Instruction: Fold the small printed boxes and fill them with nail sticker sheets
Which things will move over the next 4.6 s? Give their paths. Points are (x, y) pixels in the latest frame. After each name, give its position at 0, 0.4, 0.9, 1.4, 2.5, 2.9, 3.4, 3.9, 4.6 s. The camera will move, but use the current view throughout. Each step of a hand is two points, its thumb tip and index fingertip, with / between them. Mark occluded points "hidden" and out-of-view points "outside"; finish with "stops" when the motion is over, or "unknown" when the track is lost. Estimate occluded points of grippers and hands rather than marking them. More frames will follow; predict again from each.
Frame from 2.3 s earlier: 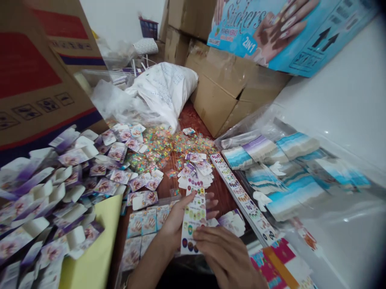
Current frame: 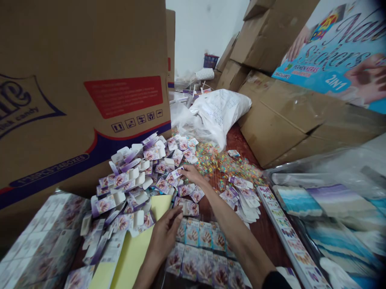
nail sticker sheet: (177, 173) (177, 173) (191, 167) (200, 214) (219, 194) (225, 188) (213, 199) hidden hidden
small blue printed box: hidden hidden (182, 167) (192, 208) (199, 209) (209, 197) (205, 201) (205, 204) (207, 209)
left hand: (183, 215)/(184, 208) (185, 208)/(186, 201) (181, 208)/(182, 201) (188, 216)/(188, 198) (197, 216)/(195, 201) (207, 205)/(208, 189) (201, 208)/(204, 194) (200, 211)/(204, 197) (209, 215)/(205, 197)
right hand: (177, 169)/(178, 173) (178, 170)/(179, 173) (190, 166)/(190, 169) (203, 211)/(199, 212) (225, 182)/(221, 178) (227, 185)/(222, 181) (213, 199)/(209, 197) (210, 202)/(203, 201) (216, 214)/(213, 203)

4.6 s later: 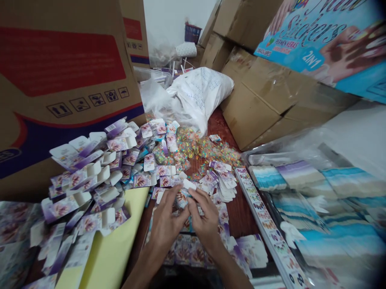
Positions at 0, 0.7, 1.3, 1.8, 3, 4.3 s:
small blue printed box: (183, 197) (181, 200) (184, 201) (187, 203) (180, 200) (160, 208)
left hand: (185, 203)/(181, 185) (179, 208)/(180, 188) (179, 210)/(183, 189) (185, 214)/(187, 194) (179, 213)/(179, 193) (154, 224)/(157, 223)
right hand: (192, 201)/(188, 191) (186, 197)/(182, 195) (189, 198)/(185, 199) (190, 203)/(191, 204) (188, 209)/(181, 197) (166, 198)/(159, 204)

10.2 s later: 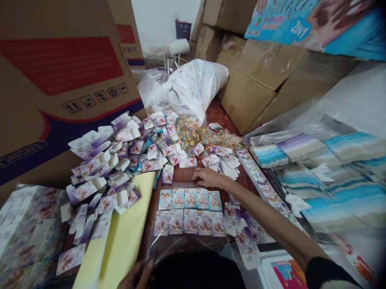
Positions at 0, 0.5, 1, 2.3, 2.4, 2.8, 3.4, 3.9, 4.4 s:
clear plastic bag of small boxes: (189, 213) (189, 212) (197, 215) (185, 206) (184, 208) (183, 212) (180, 211) stops
right hand: (197, 184)/(193, 182) (197, 185)/(195, 189) (210, 188)/(207, 190) (184, 232)/(180, 233) (181, 241)/(174, 240) (196, 257)/(187, 254) (187, 244)/(182, 235) (184, 242)/(181, 231) (184, 240)/(180, 234)

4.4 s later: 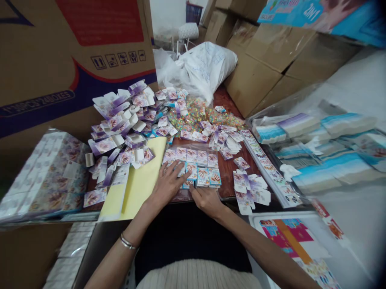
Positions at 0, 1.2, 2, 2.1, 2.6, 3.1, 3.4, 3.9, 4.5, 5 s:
small blue printed box: (188, 185) (189, 185) (188, 190) (188, 190) (187, 189) (189, 188) (189, 200) (188, 196) (186, 192) (185, 189)
right hand: (195, 191)/(191, 187) (191, 194)/(187, 187) (188, 203)/(183, 195) (188, 203)/(183, 196) (186, 203)/(183, 195) (185, 201)/(182, 197) (189, 199)/(186, 193) (190, 194)/(181, 183) (190, 198)/(181, 186) (190, 200)/(183, 195)

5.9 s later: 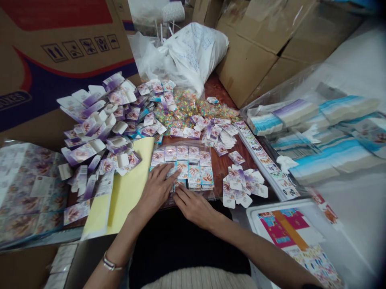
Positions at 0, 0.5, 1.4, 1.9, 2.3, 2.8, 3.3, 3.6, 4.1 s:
small blue printed box: hidden hidden (182, 171) (183, 172) (181, 187) (187, 213) (157, 171) stops
left hand: (173, 181)/(181, 171) (173, 181)/(180, 169) (179, 187)/(180, 182) (180, 182)/(184, 183) (179, 193)/(179, 203) (179, 214)/(180, 227) (153, 177)/(154, 193) (181, 200)/(181, 191) (184, 184)/(177, 173)
right hand: (178, 204)/(174, 196) (182, 197)/(176, 189) (182, 141)/(189, 148) (181, 145)/(189, 150) (182, 145)/(187, 151) (182, 146)/(186, 151) stops

